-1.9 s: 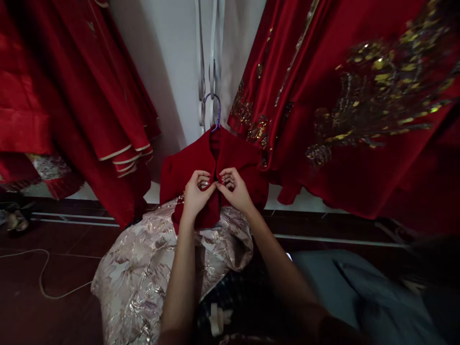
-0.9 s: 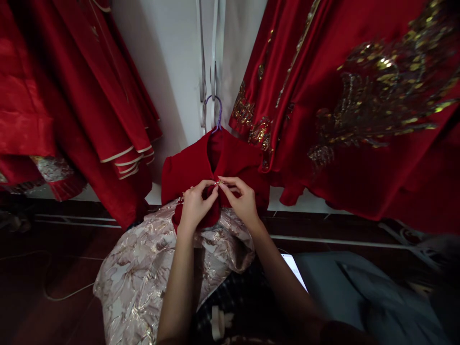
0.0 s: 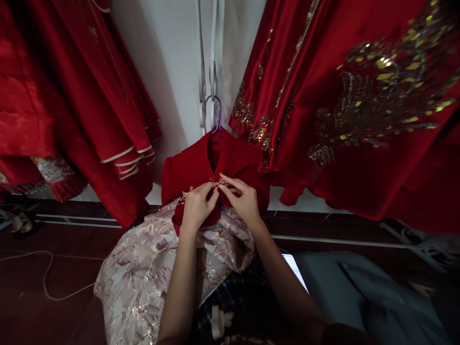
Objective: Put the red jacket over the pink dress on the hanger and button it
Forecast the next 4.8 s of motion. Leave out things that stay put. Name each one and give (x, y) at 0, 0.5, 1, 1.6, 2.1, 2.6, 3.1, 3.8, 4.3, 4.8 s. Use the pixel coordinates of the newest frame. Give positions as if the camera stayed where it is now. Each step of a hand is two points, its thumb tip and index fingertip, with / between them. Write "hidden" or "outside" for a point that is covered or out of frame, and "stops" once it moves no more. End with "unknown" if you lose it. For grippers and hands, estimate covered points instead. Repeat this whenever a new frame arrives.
left hand: (218, 190)/(221, 186) (219, 191)/(222, 189) (221, 200)/(221, 184) (231, 214)/(234, 205) (232, 226)/(233, 198) (196, 196)/(188, 189) (197, 193)/(194, 188) (195, 193)/(193, 190) (183, 215)/(193, 209) (191, 214)/(192, 212)
right hand: (223, 188)/(220, 175) (224, 188)/(219, 175) (227, 202)/(229, 186) (249, 185)/(247, 184) (252, 176)/(247, 178) (224, 194)/(228, 191) (198, 188)/(198, 183) (197, 188)/(192, 185) (221, 196)/(218, 198) (217, 210)/(221, 207)

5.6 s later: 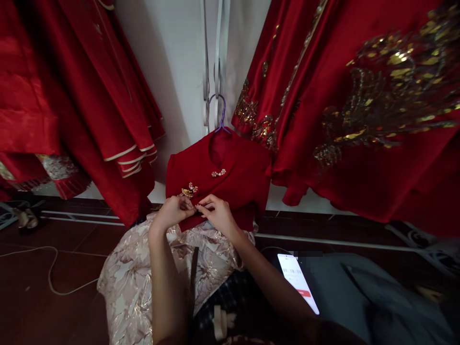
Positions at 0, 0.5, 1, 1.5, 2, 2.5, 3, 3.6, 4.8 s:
left hand: (195, 212)/(193, 211) (192, 211)/(195, 210) (193, 214)/(192, 210) (197, 213)/(196, 207) (197, 211)/(195, 208) (200, 211)/(194, 209) (201, 211)/(195, 210) (194, 186)/(195, 194) (204, 179)/(207, 182)
right hand: (197, 207)/(200, 206) (198, 207)/(199, 206) (213, 204)/(212, 198) (204, 209)/(203, 206) (201, 211)/(203, 208) (201, 210)/(203, 209) (202, 210)/(203, 209) (211, 214)/(209, 215) (222, 227)/(220, 226)

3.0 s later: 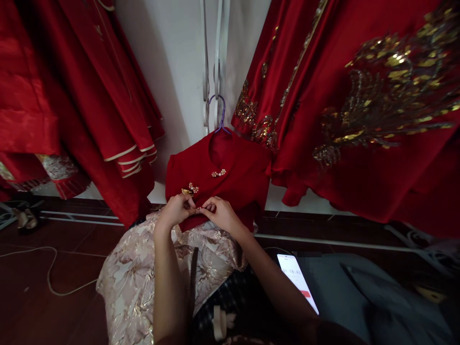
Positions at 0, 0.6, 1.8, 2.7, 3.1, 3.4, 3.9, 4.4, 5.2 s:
red jacket with flower buttons: (217, 183) (217, 183) (219, 184) (222, 185) (221, 158) (218, 156) (175, 209) (178, 212) (178, 212)
pink floral brocade dress: (181, 267) (181, 267) (181, 267) (181, 267) (181, 267) (181, 267) (199, 238) (200, 240) (206, 244)
left hand: (201, 212)/(195, 210) (194, 186)/(195, 194) (204, 179)/(207, 183) (221, 174)/(223, 176) (195, 163)/(197, 146) (168, 160)/(167, 146) (170, 204)/(173, 195) (186, 156)/(183, 161) (222, 184)/(220, 185)
right hand: (202, 211)/(203, 210) (211, 215)/(209, 215) (222, 227)/(220, 226) (231, 173)/(229, 169) (220, 156)/(242, 153) (239, 154)/(250, 152) (264, 155)/(266, 164) (275, 146)/(273, 149) (260, 156)/(261, 161)

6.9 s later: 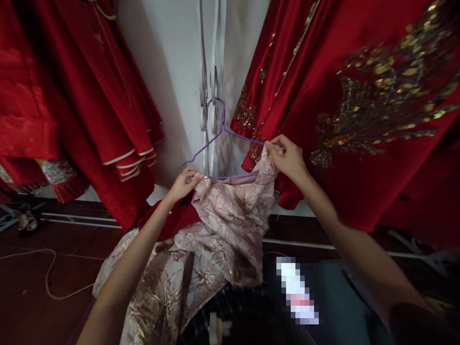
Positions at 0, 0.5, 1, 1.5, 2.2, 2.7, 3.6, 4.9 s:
red jacket with flower buttons: (176, 218) (176, 218) (176, 218) (176, 218) (176, 218) (181, 214) (185, 194) (203, 165)
left hand: (202, 178)/(203, 180) (175, 179)/(175, 179) (175, 180)/(174, 182) (174, 176)/(173, 179) (188, 158)/(190, 157) (179, 213)/(179, 201) (203, 135)/(202, 140) (184, 143)/(185, 152)
right hand: (267, 145)/(270, 148) (268, 140)/(272, 146) (269, 139)/(273, 145) (269, 139)/(273, 146) (263, 146)/(266, 152) (264, 145)/(268, 151) (260, 150)/(264, 160) (239, 144)/(237, 137)

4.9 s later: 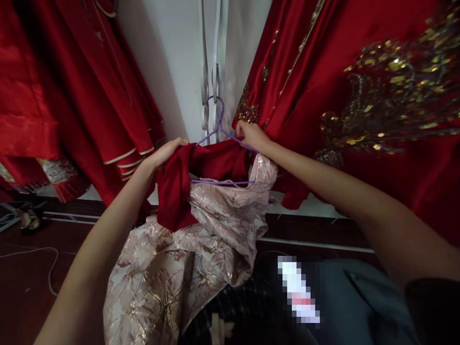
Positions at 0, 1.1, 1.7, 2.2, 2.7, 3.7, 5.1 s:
red jacket with flower buttons: (205, 165) (216, 167) (220, 167) (222, 165) (223, 166) (222, 180) (217, 180)
left hand: (185, 142)/(186, 152) (185, 150)/(181, 158) (185, 151)/(184, 157) (188, 154)/(187, 160) (190, 154)/(190, 156) (218, 187)/(219, 182) (220, 193)/(219, 185)
right hand: (240, 143)/(238, 137) (296, 156)/(301, 147) (251, 175)/(261, 179) (300, 134)/(311, 144) (260, 159)/(271, 159) (224, 184)/(223, 181) (226, 189)/(226, 182)

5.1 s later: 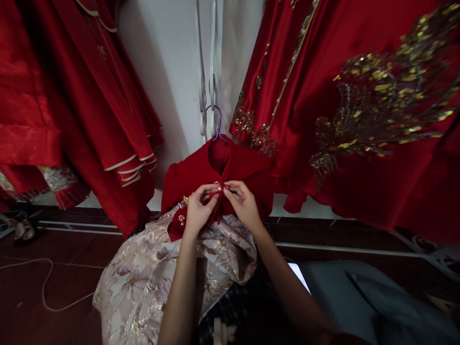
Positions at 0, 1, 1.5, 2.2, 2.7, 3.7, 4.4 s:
left hand: (221, 196)/(219, 189) (219, 190)/(219, 184) (215, 187)/(215, 181) (217, 188)/(217, 184) (219, 188)/(219, 187) (217, 185)/(217, 181) (217, 182)/(220, 181)
right hand: (227, 192)/(226, 186) (223, 189)/(222, 175) (218, 186)/(217, 177) (223, 185)/(219, 176) (223, 186)/(227, 175) (223, 182)/(221, 176) (220, 183)/(221, 173)

